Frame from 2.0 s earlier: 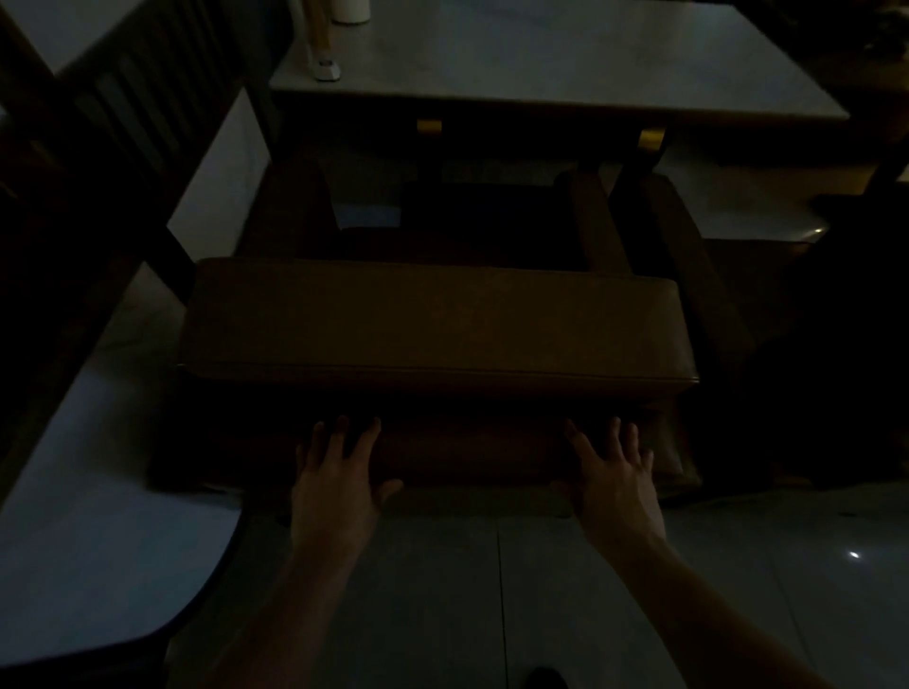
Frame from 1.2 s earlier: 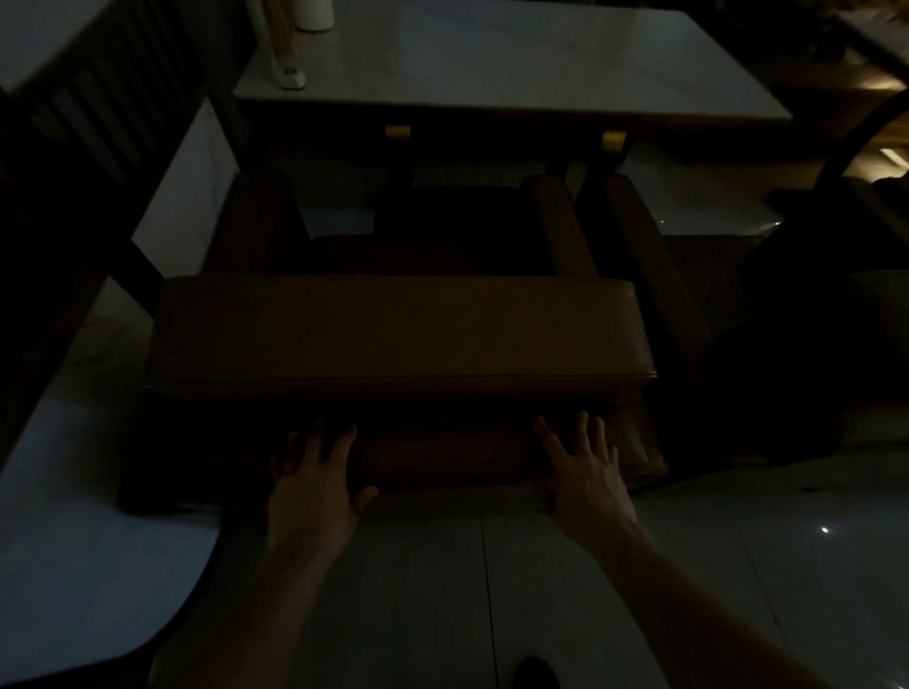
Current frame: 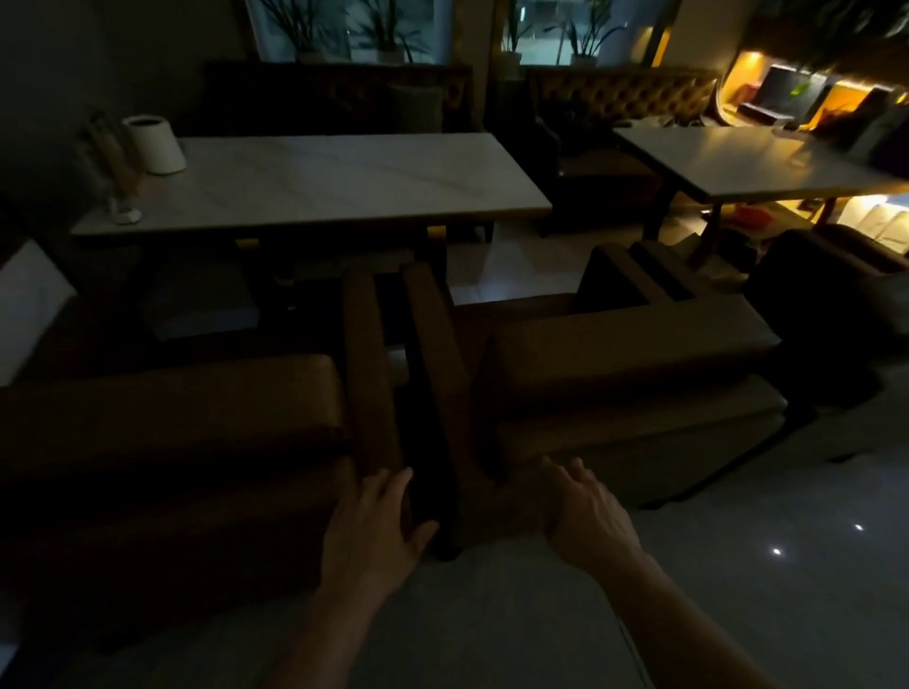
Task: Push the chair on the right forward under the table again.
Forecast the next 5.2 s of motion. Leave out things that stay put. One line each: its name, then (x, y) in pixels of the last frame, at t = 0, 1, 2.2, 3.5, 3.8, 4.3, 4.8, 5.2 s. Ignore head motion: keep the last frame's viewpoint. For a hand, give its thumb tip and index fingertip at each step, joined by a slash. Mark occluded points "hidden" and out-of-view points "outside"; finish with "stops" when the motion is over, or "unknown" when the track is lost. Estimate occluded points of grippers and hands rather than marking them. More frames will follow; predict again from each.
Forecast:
brown leather armchair: (611, 362) (609, 354) (615, 356) (604, 356) (603, 356) (573, 365) stops
left hand: (437, 514)/(406, 460) (563, 460)/(550, 412) (543, 446)/(547, 412) (550, 451)/(529, 410) (548, 453)/(528, 412) (594, 445)/(565, 407) (691, 429)/(647, 389) (887, 422)/(830, 373)
right hand: (533, 512)/(544, 454) (621, 448)/(625, 394) (603, 437)/(614, 399) (642, 432)/(650, 391) (643, 431)/(647, 392) (654, 442)/(649, 399) (745, 439)/(734, 389) outside

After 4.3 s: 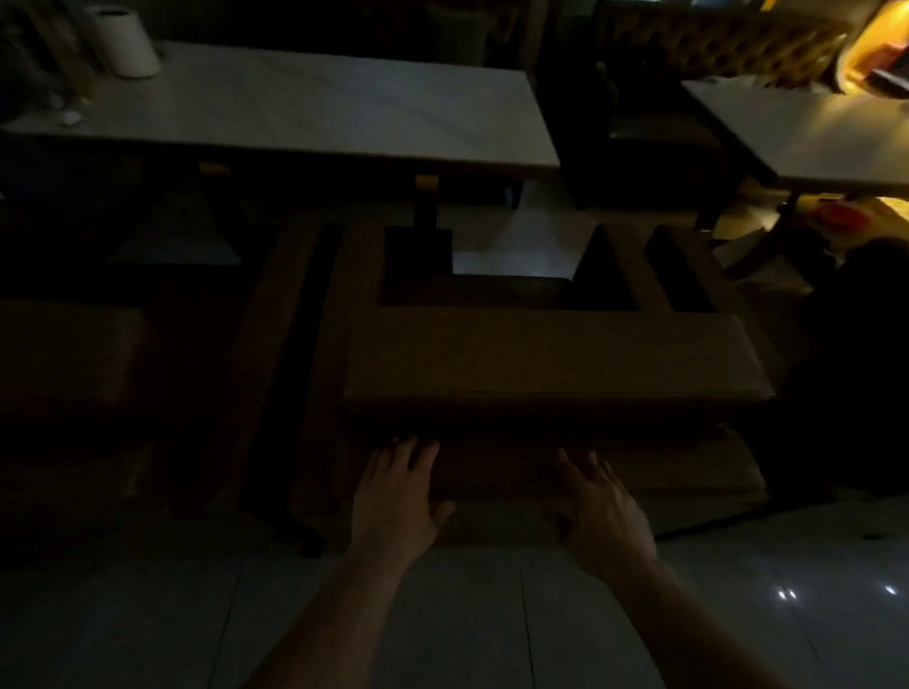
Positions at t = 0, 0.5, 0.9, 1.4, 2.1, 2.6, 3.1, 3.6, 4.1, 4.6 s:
brown leather armchair: (824, 334) (824, 334) (824, 334) (824, 334) (824, 334) outside outside outside outside outside
left hand: (457, 492)/(435, 431) (570, 513)/(533, 435) (905, 586)/(829, 474) outside outside outside outside outside outside outside
right hand: (544, 505)/(560, 442) (651, 547)/(664, 462) outside outside outside outside outside outside outside outside

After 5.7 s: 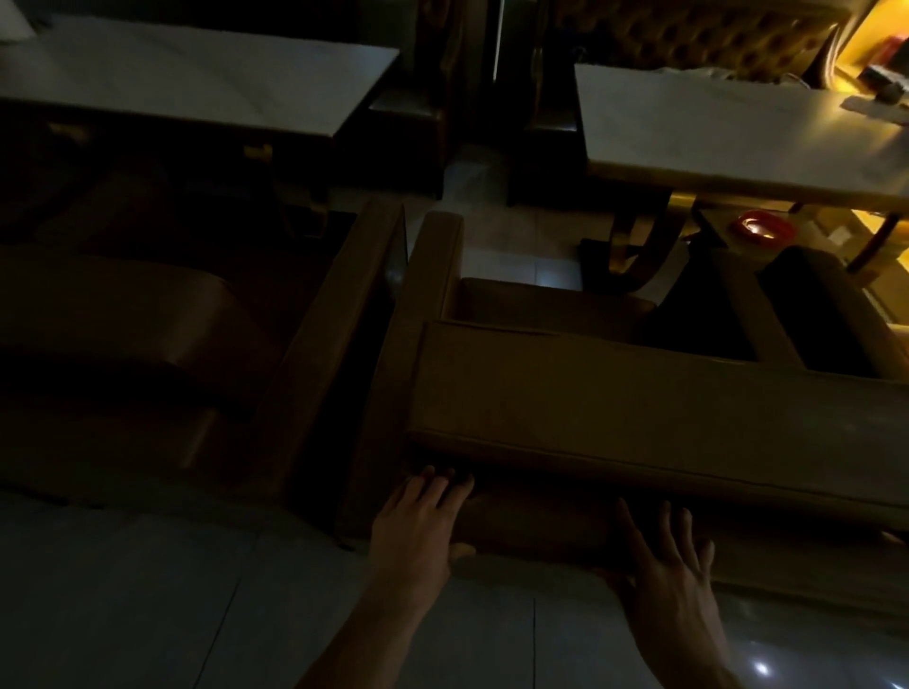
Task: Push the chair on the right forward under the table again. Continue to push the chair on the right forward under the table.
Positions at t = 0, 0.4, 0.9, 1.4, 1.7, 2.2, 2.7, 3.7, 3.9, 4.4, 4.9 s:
brown leather armchair: (653, 415) (657, 404) (649, 391) (618, 402) stops
brown leather armchair: (845, 313) (845, 313) (845, 313) (845, 313) (845, 313) (845, 313) (845, 313) (845, 313) (845, 313) outside outside
left hand: (480, 550)/(473, 477) (474, 523)/(474, 448) (476, 517)/(468, 442) (479, 522)/(468, 445) (536, 544)/(506, 443) outside/(775, 496) outside outside outside outside outside
right hand: (596, 560)/(627, 494) (587, 541)/(619, 475) (592, 551)/(621, 471) (581, 552)/(621, 473) (608, 570)/(637, 473) outside outside outside outside outside outside

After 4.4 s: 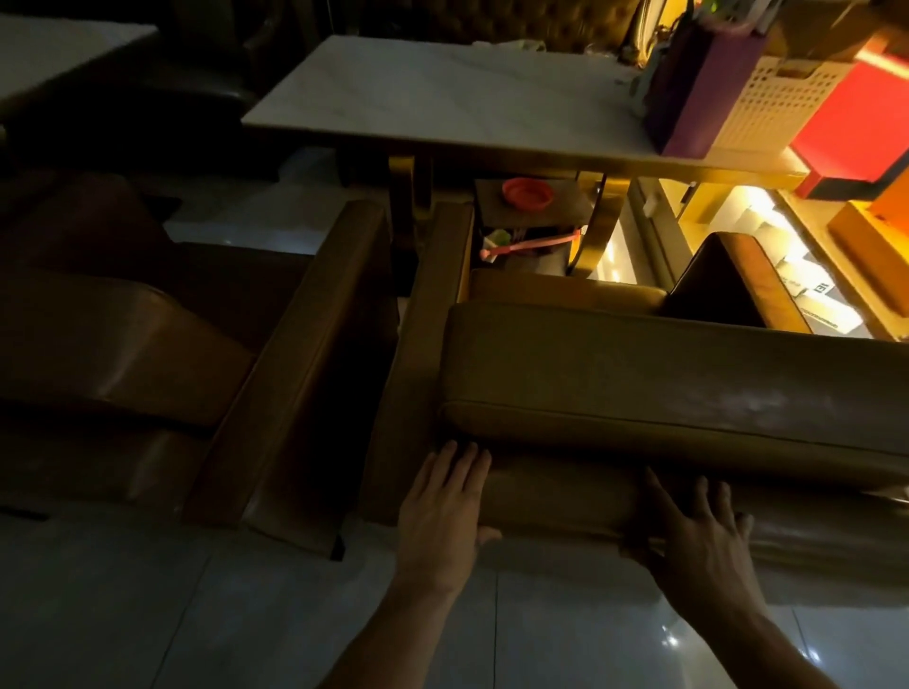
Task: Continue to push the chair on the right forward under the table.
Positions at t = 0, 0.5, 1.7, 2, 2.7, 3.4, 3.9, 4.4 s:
brown leather armchair: (668, 391) (651, 427) (628, 405) (624, 412) (622, 397) (616, 402) (619, 402) (621, 412)
left hand: (506, 524)/(486, 441) (473, 583)/(451, 490) (451, 544)/(434, 458) (443, 553)/(431, 468) (444, 539)/(430, 449) (436, 540)/(431, 458) (434, 538)/(424, 451) (457, 547)/(437, 474)
right hand: (617, 535)/(651, 458) (592, 595)/(625, 510) (563, 556)/(600, 479) (564, 568)/(602, 487) (559, 550)/(597, 473) (552, 550)/(596, 486) (564, 553)/(604, 477) (581, 569)/(592, 494)

